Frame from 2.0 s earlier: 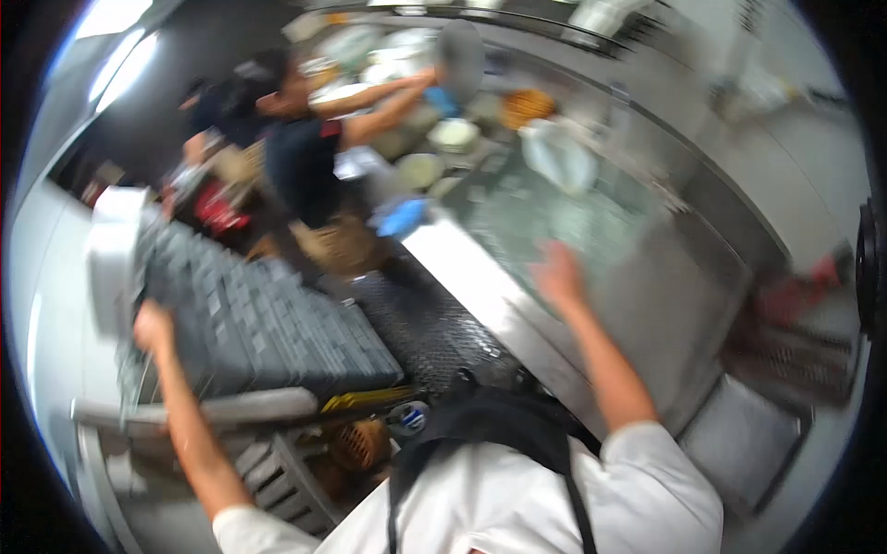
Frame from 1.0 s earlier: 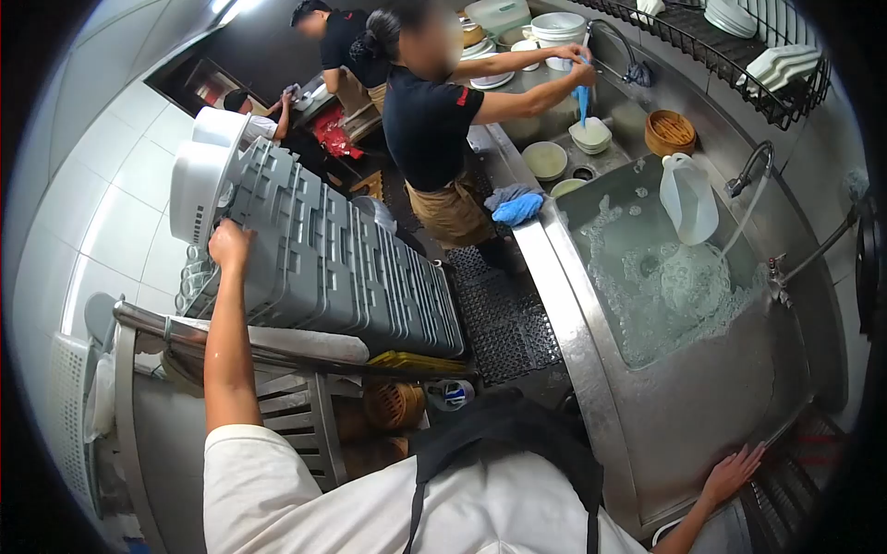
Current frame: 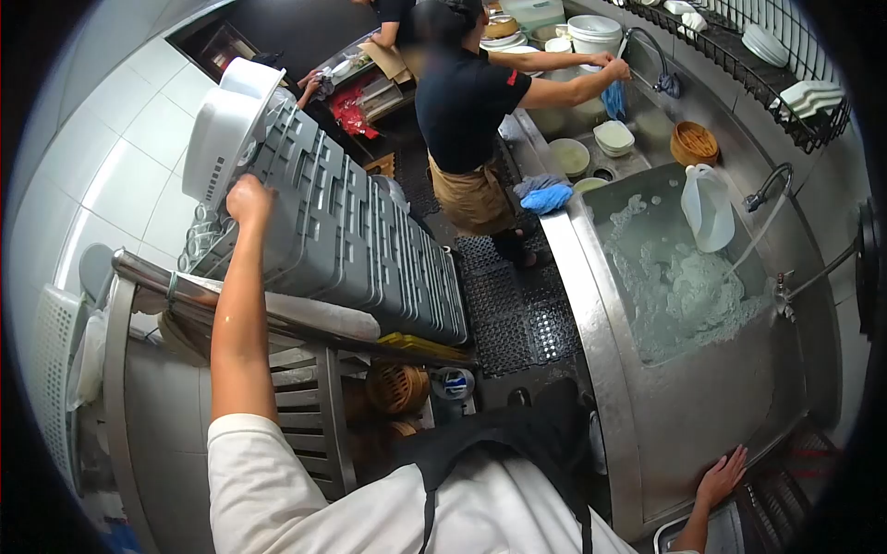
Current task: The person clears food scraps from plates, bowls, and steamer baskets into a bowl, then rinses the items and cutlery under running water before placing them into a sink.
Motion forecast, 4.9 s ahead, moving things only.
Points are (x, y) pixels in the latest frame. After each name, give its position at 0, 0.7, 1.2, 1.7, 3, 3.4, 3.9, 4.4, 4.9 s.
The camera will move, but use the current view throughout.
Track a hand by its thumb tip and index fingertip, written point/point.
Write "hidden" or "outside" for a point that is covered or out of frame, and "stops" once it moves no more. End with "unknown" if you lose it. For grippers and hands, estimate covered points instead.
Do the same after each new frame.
right hand: (729, 459)/(743, 447) (737, 435)/(749, 446) (740, 429)/(752, 444) stops

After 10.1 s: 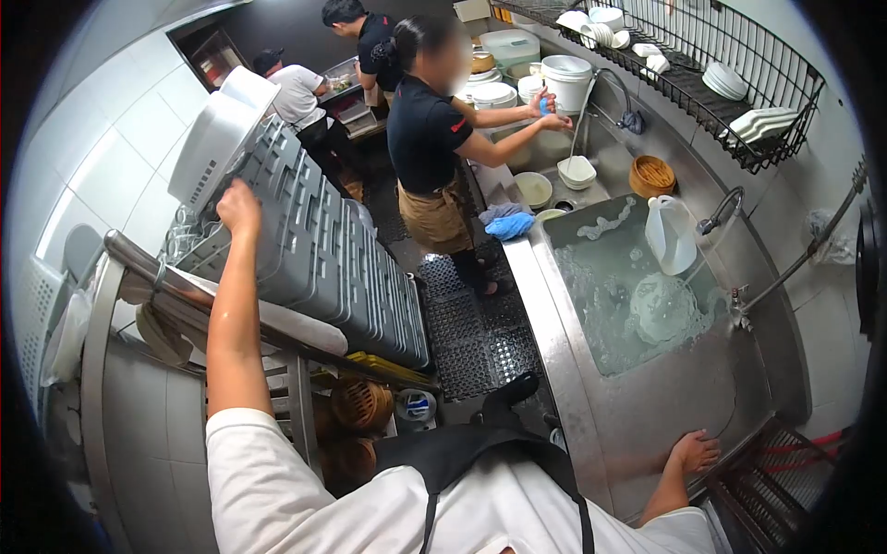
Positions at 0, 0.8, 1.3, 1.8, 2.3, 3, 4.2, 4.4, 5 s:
left hand: (253, 198)/(240, 191) (252, 198)/(240, 190) (249, 195)/(239, 192) (252, 197)/(240, 191) (253, 198)/(240, 192) (242, 192)/(240, 192) (499, 221)/(497, 211) (497, 196)/(496, 188) (487, 195)/(485, 193)
right hand: (706, 433)/(720, 443) (706, 432)/(720, 443) (705, 432)/(719, 442) (705, 432)/(720, 442) (705, 432)/(719, 442) (705, 432)/(720, 441) (700, 437)/(705, 446) (693, 402)/(702, 408) (637, 318)/(641, 315)

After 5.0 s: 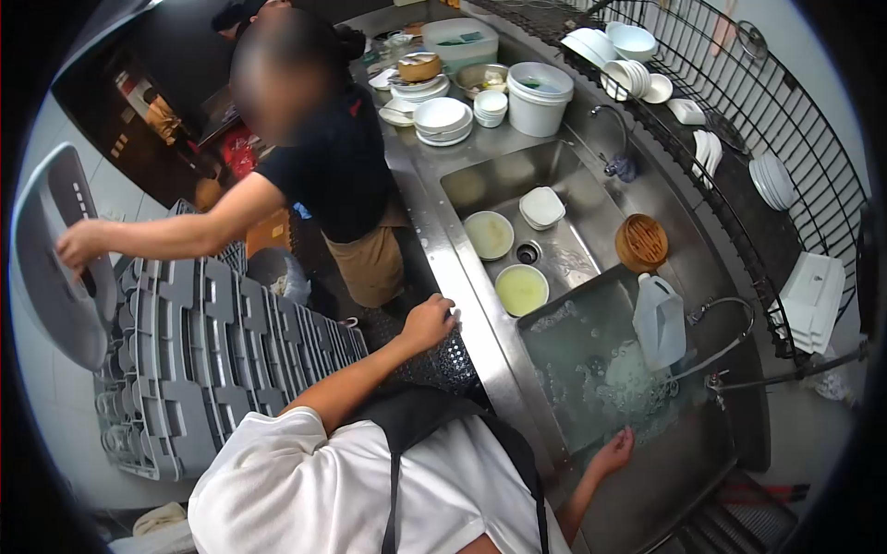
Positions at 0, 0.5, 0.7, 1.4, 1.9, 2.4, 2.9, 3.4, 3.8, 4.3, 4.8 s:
white round bowl: (439, 114) (439, 114) (439, 114) (440, 120) (444, 83) (538, 194) (543, 150) (522, 283) stops
metal spoon: hidden hidden hidden (438, 102) (438, 102) (438, 102) (456, 115) (417, 90) (402, 106) (560, 143) (562, 148)
slim metal utensil: hidden hidden hidden (394, 99) (394, 99) (394, 99) (394, 99) (394, 106) (394, 111) (564, 152) (566, 156)
left hand: (455, 315)/(452, 308) (455, 231)/(450, 233) (457, 176)/(452, 179) (421, 107)/(419, 108) (418, 77)/(416, 74) (473, 140)/(472, 133) (447, 121)/(447, 119) (408, 95)/(407, 93) (388, 105)/(385, 107) (543, 157)/(547, 150) (550, 161)/(547, 171)
right hand: (623, 435)/(627, 428) (594, 397)/(596, 390) (569, 329)/(571, 323) (592, 159)/(597, 153) (573, 170)/(581, 177) (531, 202)/(538, 200) (558, 150)/(559, 141) (540, 272)/(542, 270) (538, 284)/(544, 282) (563, 157)/(570, 162) (577, 162)/(572, 163)

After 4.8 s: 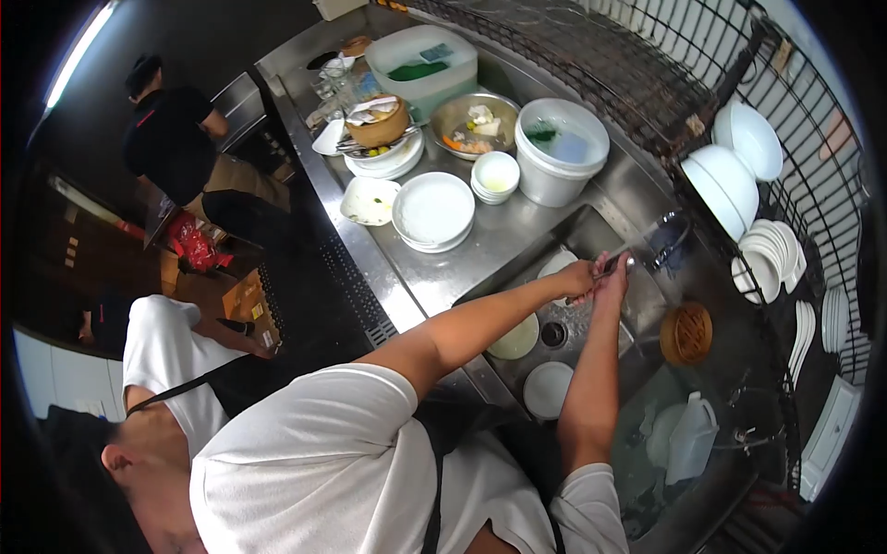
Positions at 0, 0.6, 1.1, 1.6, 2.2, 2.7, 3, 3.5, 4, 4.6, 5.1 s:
metal spoon: (615, 263) (641, 247) (653, 235) (385, 54) hidden hidden hidden hidden hidden hidden hidden
slim metal utensil: (615, 263) (644, 252) (660, 244) (394, 58) hidden hidden hidden hidden hidden hidden hidden
white square dish: (370, 201) (370, 201) (370, 201) (369, 196) (363, 184) (552, 291) (564, 268) stops
white deep plate: (432, 209) (432, 209) (432, 209) (432, 209) (432, 209) (435, 209) (432, 219) (486, 261) (588, 250) (511, 326) (515, 323)
left hand: (601, 285)/(593, 290) (516, 252)/(521, 243) (292, 155)/(297, 155) (349, 183)/(350, 183) (344, 170)/(357, 168) (410, 187)/(412, 167) (407, 202)/(411, 195) (436, 195)/(439, 190) (413, 210)/(409, 204) (358, 118)/(350, 109) (380, 111)/(374, 93)
right hand: (621, 254)/(612, 252) (624, 253)/(618, 255) (619, 248)/(627, 248) (415, 67)/(411, 54) (380, 99)/(400, 89) (545, 307)/(551, 306) (548, 281)/(548, 288) (499, 280)/(504, 278) (611, 273)/(620, 264) (538, 316)/(543, 310) (385, 125)/(401, 134)

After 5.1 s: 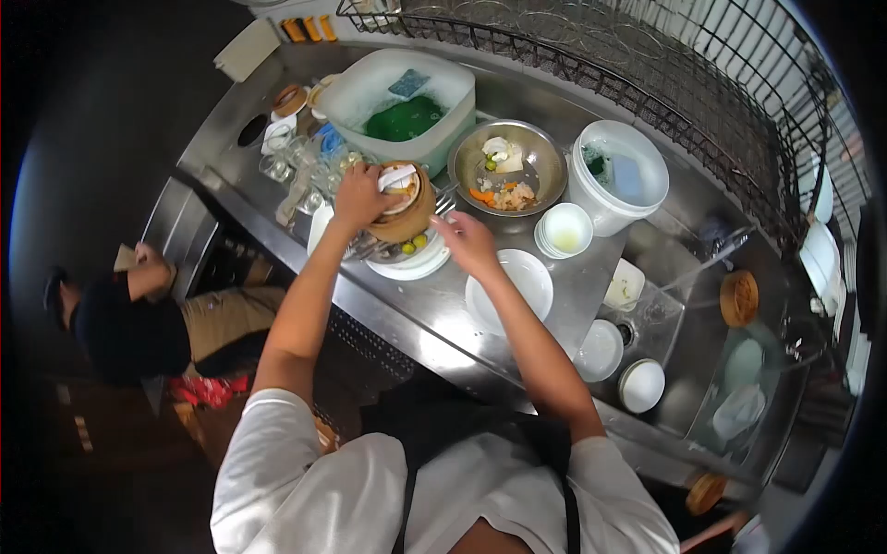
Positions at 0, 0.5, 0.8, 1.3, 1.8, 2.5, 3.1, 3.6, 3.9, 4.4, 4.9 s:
bamboo steamer basket: (399, 204) (411, 218) (538, 294) (577, 359) (563, 354) (563, 354) (563, 354) (563, 354) (563, 354) (656, 322) (687, 307)
small white sauce-stained dish: (395, 188) (406, 197) (451, 191) (609, 284) (659, 277) (676, 286) (663, 262) (652, 173) (618, 186) (618, 186) hidden
white paper slip: (394, 177) (395, 177) (422, 159) (596, 258) (664, 258) (503, 167) stops
left hand: (404, 197)/(380, 173) (373, 189)/(378, 171) (418, 172)/(419, 159) (604, 276)/(604, 266) (656, 258)/(661, 250) (667, 286)/(660, 280) (665, 268)/(655, 257) (588, 206)/(579, 204) (496, 286)/(491, 282) (644, 304)/(643, 287) (641, 286)/(643, 297)
right hand: (434, 223)/(447, 221) (420, 219)/(450, 212) (560, 327)/(574, 319) (594, 382)/(607, 371) (669, 282)/(665, 277) (690, 293)/(697, 286) (680, 271)/(686, 269) (676, 183)/(679, 175) (625, 285)/(627, 281) (682, 323)/(688, 323) (682, 322)/(700, 302)

